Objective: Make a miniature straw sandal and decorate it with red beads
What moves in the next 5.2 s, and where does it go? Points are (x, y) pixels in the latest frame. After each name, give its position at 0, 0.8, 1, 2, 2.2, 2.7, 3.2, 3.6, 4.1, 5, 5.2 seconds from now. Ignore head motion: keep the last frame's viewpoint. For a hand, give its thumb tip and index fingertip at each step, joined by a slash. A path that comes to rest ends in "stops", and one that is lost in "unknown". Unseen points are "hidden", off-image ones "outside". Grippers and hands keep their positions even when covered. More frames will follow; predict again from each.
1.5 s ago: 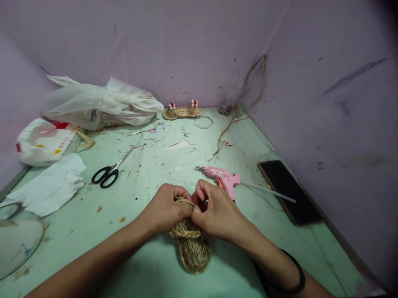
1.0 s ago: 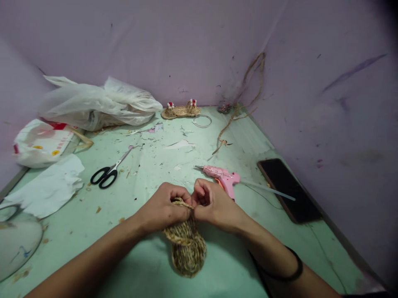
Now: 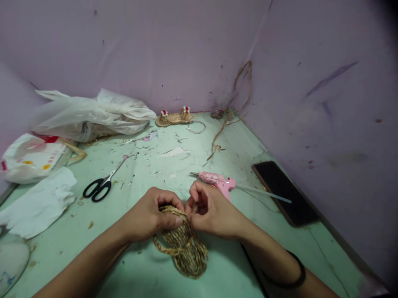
woven straw sandal: (186, 245) (188, 257) (189, 257) (185, 246) (183, 255) (184, 258) (184, 260) (188, 257) (184, 255) (183, 251) (182, 250)
short braided straw cord: (161, 248) (171, 249) (171, 250) (160, 251) (160, 256) (163, 260) (165, 258) (165, 251) (161, 251) (159, 244) (157, 242)
left hand: (182, 223)/(181, 219) (182, 222)/(183, 221) (181, 220)/(182, 220) (180, 220)/(180, 217) (181, 226)/(179, 218) (183, 234)/(182, 228) (180, 234)/(182, 229) (182, 229)/(182, 224) (183, 227)/(179, 221) (180, 222)/(176, 215) (178, 221)/(175, 214)
right hand: (190, 222)/(197, 202) (193, 221)/(194, 218) (191, 220)/(191, 216) (187, 217)/(199, 195) (185, 224)/(195, 198) (188, 235)/(195, 207) (193, 230)/(196, 216) (195, 225)/(199, 209) (192, 217)/(193, 209) (187, 218)/(187, 217) (187, 217)/(186, 217)

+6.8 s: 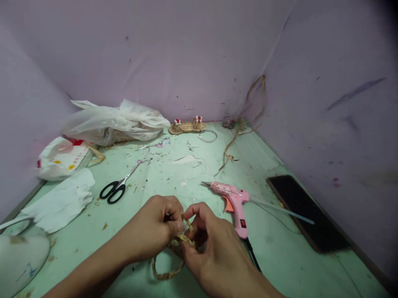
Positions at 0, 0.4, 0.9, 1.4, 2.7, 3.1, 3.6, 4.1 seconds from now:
woven straw sandal: (183, 247) (187, 259) (190, 249) (191, 247) (194, 253) (195, 257) (196, 259) (196, 261)
short braided straw cord: (157, 269) (136, 195) (168, 211) (171, 199) hidden hidden (166, 270) (167, 272)
left hand: (189, 225)/(179, 235) (156, 175)/(155, 182) (164, 209)/(175, 188) (169, 203)/(178, 173) (182, 210)/(186, 219) (185, 218)/(192, 226) (186, 222)/(186, 232) (186, 221)/(187, 226)
right hand: (187, 242)/(182, 222) (190, 244)/(189, 228) (194, 228)/(192, 225) (194, 226)/(193, 223) (195, 230)/(194, 223) (196, 230)/(194, 224) stops

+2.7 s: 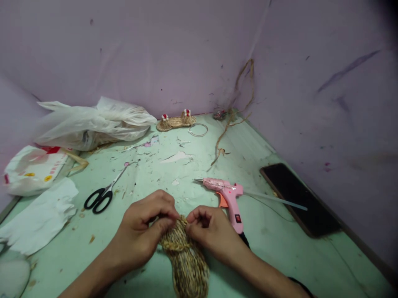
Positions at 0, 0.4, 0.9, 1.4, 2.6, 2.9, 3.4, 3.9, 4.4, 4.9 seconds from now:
woven straw sandal: (187, 260) (189, 263) (190, 265) (190, 267) (188, 275) (189, 281) (192, 284) stops
left hand: (171, 215)/(176, 226) (176, 222)/(184, 230) (178, 226)/(179, 237) (178, 225)/(180, 230) (169, 240)/(182, 244) (173, 245)/(178, 256) (178, 243)/(182, 250) (176, 241)/(179, 248) stops
right hand: (188, 233)/(187, 226) (190, 233)/(187, 227) (188, 234)/(187, 229) (190, 235)/(186, 229) (187, 241)/(186, 237) (190, 249)/(188, 250) (194, 244)/(187, 248) (200, 235)/(186, 240) (195, 238)/(187, 245) (199, 240)/(185, 246)

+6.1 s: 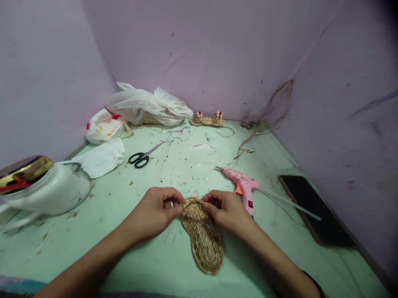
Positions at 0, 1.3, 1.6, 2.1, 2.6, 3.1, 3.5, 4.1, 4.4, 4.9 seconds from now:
left hand: (182, 209)/(183, 210) (197, 204)/(197, 205) (184, 213)/(182, 217) (188, 227)/(189, 232) (185, 226)/(186, 234) (185, 225)/(186, 231) (183, 224)/(187, 230) (187, 221)/(189, 228) (181, 210)/(182, 210) (192, 200)/(195, 203)
right hand: (204, 204)/(201, 206) (201, 205)/(193, 196) (200, 204)/(195, 196) (195, 218)/(189, 202) (197, 213)/(190, 197) (199, 219)/(196, 193) (198, 215)/(193, 193) (201, 200)/(187, 198) (205, 191)/(194, 187) (202, 190)/(193, 183)

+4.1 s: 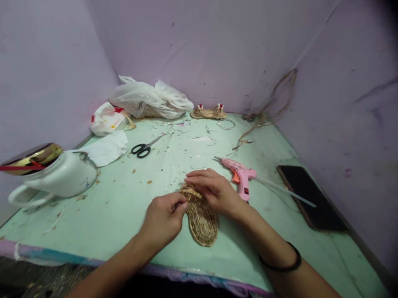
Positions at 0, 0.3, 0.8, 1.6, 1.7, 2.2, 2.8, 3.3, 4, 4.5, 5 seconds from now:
left hand: (185, 204)/(187, 211) (179, 194)/(180, 194) (189, 184)/(192, 188) (183, 206)/(182, 214) (185, 205)/(183, 213) (186, 206)/(184, 214) (186, 206)/(185, 213) (187, 206)/(187, 214) (186, 205)/(184, 214) (186, 186)/(187, 191) (185, 199)/(187, 194)
right hand: (198, 186)/(185, 183) (203, 178)/(193, 174) (199, 177)/(192, 171) (195, 195)/(194, 185) (196, 194)/(193, 184) (199, 194)/(197, 189) (201, 194)/(191, 180) (201, 194)/(190, 182) (201, 194)/(191, 182) (203, 179)/(197, 177) (201, 186)/(190, 190)

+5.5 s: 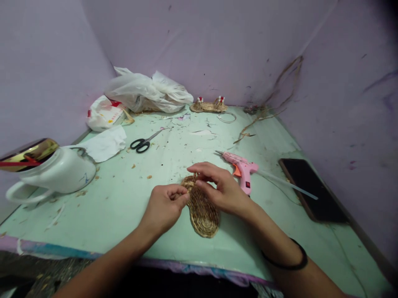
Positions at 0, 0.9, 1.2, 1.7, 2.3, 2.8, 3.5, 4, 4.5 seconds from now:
left hand: (189, 197)/(189, 203) (185, 205)/(187, 209) (186, 202)/(187, 205) (183, 200)/(188, 202) (183, 199)/(189, 202) (183, 197)/(187, 201) stops
right hand: (200, 181)/(188, 174) (199, 187)/(196, 179) (200, 188)/(195, 177) (205, 197)/(201, 178) (202, 189)/(190, 176) (204, 195)/(201, 172) (206, 195)/(201, 175) (206, 196)/(201, 180) (206, 196)/(201, 180)

